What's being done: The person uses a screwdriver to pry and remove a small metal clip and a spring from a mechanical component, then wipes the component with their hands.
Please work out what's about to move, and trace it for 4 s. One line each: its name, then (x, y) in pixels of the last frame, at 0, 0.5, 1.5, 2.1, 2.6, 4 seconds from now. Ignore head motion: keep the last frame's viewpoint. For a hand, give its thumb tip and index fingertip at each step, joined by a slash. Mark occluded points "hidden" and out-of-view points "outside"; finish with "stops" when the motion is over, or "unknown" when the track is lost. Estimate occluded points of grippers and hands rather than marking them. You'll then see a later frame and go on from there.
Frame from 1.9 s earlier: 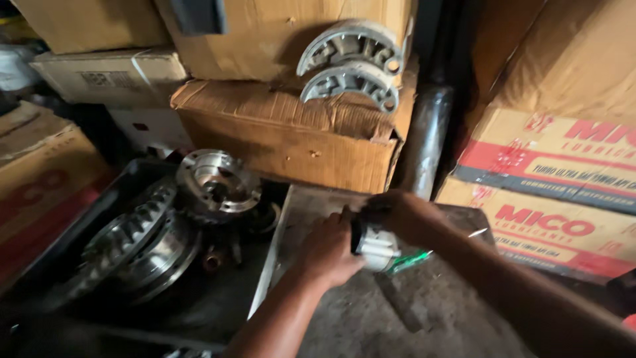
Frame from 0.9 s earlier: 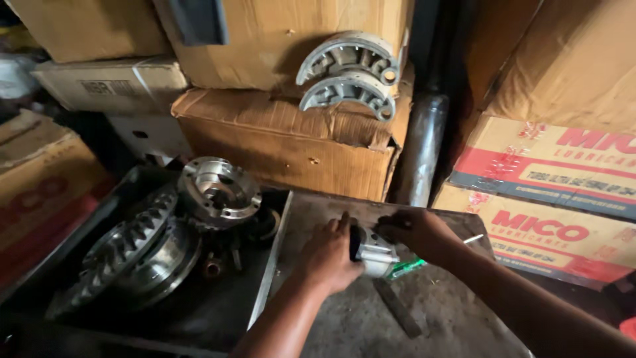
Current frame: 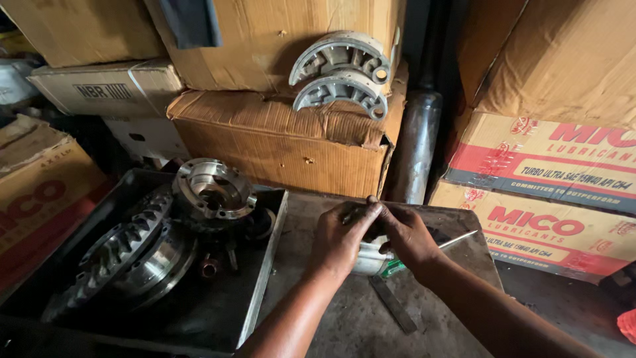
small dark rag: (370, 223) (376, 227) (377, 231) (380, 231) (375, 227) (375, 233)
left hand: (376, 208)/(380, 211) (381, 209)/(387, 210) (382, 215)/(391, 219) (385, 215)/(393, 220) (386, 217)/(394, 216) (380, 218)/(384, 216)

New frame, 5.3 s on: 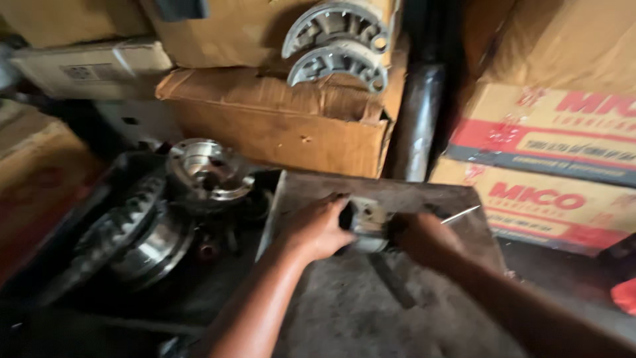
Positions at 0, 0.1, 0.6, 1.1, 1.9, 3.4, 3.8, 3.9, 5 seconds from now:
silver gear pump with black flange: (366, 225) (364, 226) (362, 233) (361, 238) (365, 236) (371, 230) (368, 226) stops
flat dark metal blade: (392, 281) (392, 281) (392, 281) (392, 281) (392, 281) (405, 264) (404, 223) (403, 223) (408, 214)
small dark rag: (397, 229) (399, 227) (391, 223) (365, 224) (341, 208) (359, 210) hidden hidden hidden
left hand: (349, 238)/(344, 194) (349, 238)/(343, 196) (352, 239)/(346, 197) (354, 235)/(349, 205) (359, 218)/(323, 202) (370, 220)/(356, 189) (360, 238)/(343, 189) stops
right hand: (392, 230)/(392, 227) (393, 235)/(392, 231) (384, 232)/(387, 220) (363, 236)/(368, 226) (386, 212)/(391, 218) (421, 269)/(416, 263) (405, 226)/(402, 220) (402, 232)/(396, 224) (410, 220)/(400, 221)

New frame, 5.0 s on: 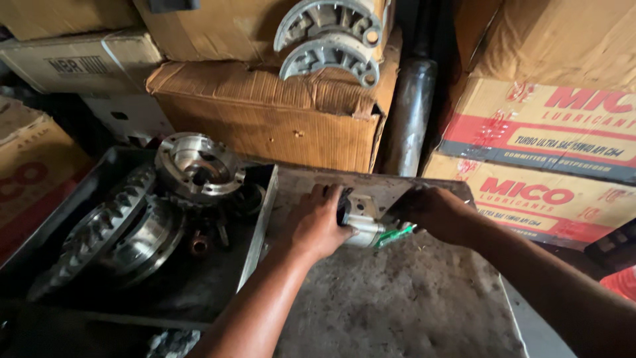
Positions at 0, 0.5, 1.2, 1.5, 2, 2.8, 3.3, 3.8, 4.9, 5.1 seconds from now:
flat dark metal blade: (399, 207) (397, 210) (397, 220) (396, 221) (396, 219) (397, 219) (399, 219) stops
right hand: (401, 213)/(392, 214) (400, 218)/(391, 217) (397, 237)/(383, 227) (392, 232)/(383, 224) (395, 230)/(383, 225) (390, 229)/(383, 224) (398, 228)/(393, 224) (393, 226)/(387, 220) (391, 227)/(385, 225) (392, 229)/(385, 229)

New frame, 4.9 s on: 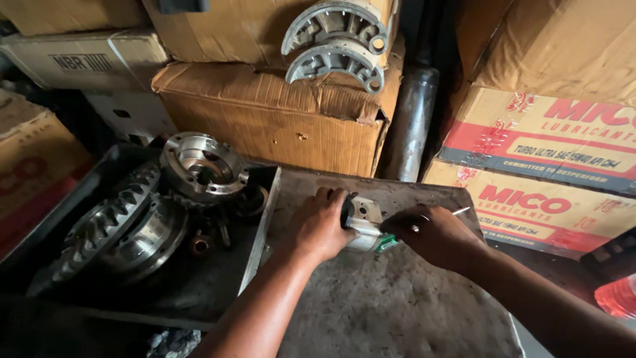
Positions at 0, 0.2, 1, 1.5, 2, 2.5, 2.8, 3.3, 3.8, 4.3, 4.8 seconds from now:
flat dark metal blade: (402, 217) (407, 218) (406, 210) (407, 209) (404, 207) (401, 203) (397, 194) (393, 190) (399, 191) (378, 201) (376, 201)
right hand: (395, 229)/(389, 226) (396, 231)/(388, 230) (394, 222)/(390, 229) (393, 220)/(388, 225) (391, 221)/(388, 225) (391, 216)/(391, 224) (388, 205)/(391, 211) (384, 205)/(388, 210) (383, 211)/(380, 216) (375, 212)/(368, 218) (370, 214)/(362, 218)

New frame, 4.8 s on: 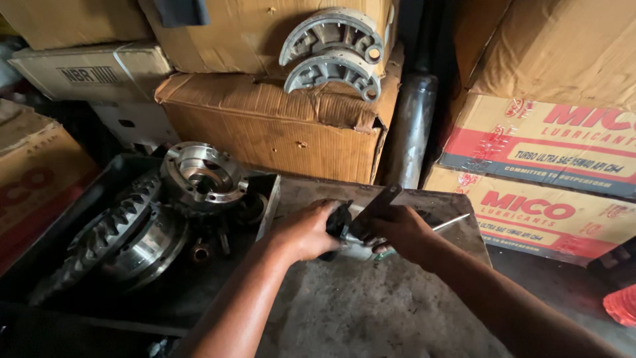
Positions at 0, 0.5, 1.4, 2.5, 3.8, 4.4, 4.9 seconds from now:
flat dark metal blade: (375, 210) (377, 204) (376, 215) (380, 196) (384, 205) (380, 203) (378, 206)
right hand: (369, 223)/(361, 227) (375, 220)/(366, 225) (374, 226)/(367, 231) (371, 210)/(367, 214) (373, 219)/(370, 223) (367, 214)/(364, 222) (369, 221)/(364, 227)

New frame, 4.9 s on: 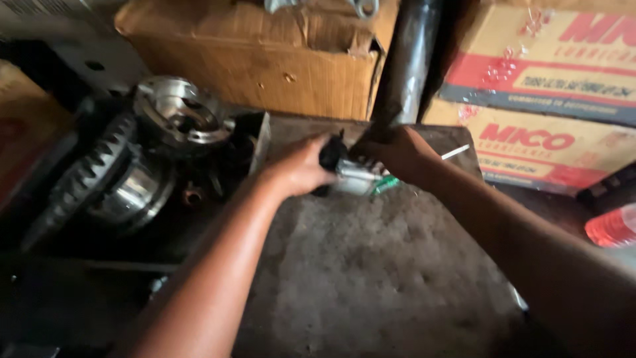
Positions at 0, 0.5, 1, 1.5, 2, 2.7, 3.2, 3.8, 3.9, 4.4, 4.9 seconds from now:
flat dark metal blade: (376, 131) (384, 122) (383, 120) (379, 95) (445, 57) (401, 126) (398, 121) (397, 120) (392, 125) (384, 129) (385, 122)
small dark rag: hidden hidden hidden (339, 101) (315, 107) (305, 146) (304, 148) hidden hidden hidden hidden
left hand: (337, 179)/(335, 129) (342, 177)/(333, 130) (338, 168)/(329, 131) (359, 86)/(341, 101) (333, 101)/(317, 109) (331, 138)/(297, 159) (321, 141)/(302, 144) (335, 167)/(316, 132) (325, 171)/(317, 140) (350, 179)/(323, 131) (350, 194)/(344, 136)
right hand: (366, 147)/(360, 154) (367, 141)/(364, 146) (369, 141)/(369, 147) (366, 109)/(346, 119) (439, 49)/(412, 76) (394, 120)/(381, 135) (389, 115)/(373, 130) (387, 128)/(392, 138) (380, 137)/(376, 146) (373, 142)/(371, 149) (372, 134)/(371, 145)

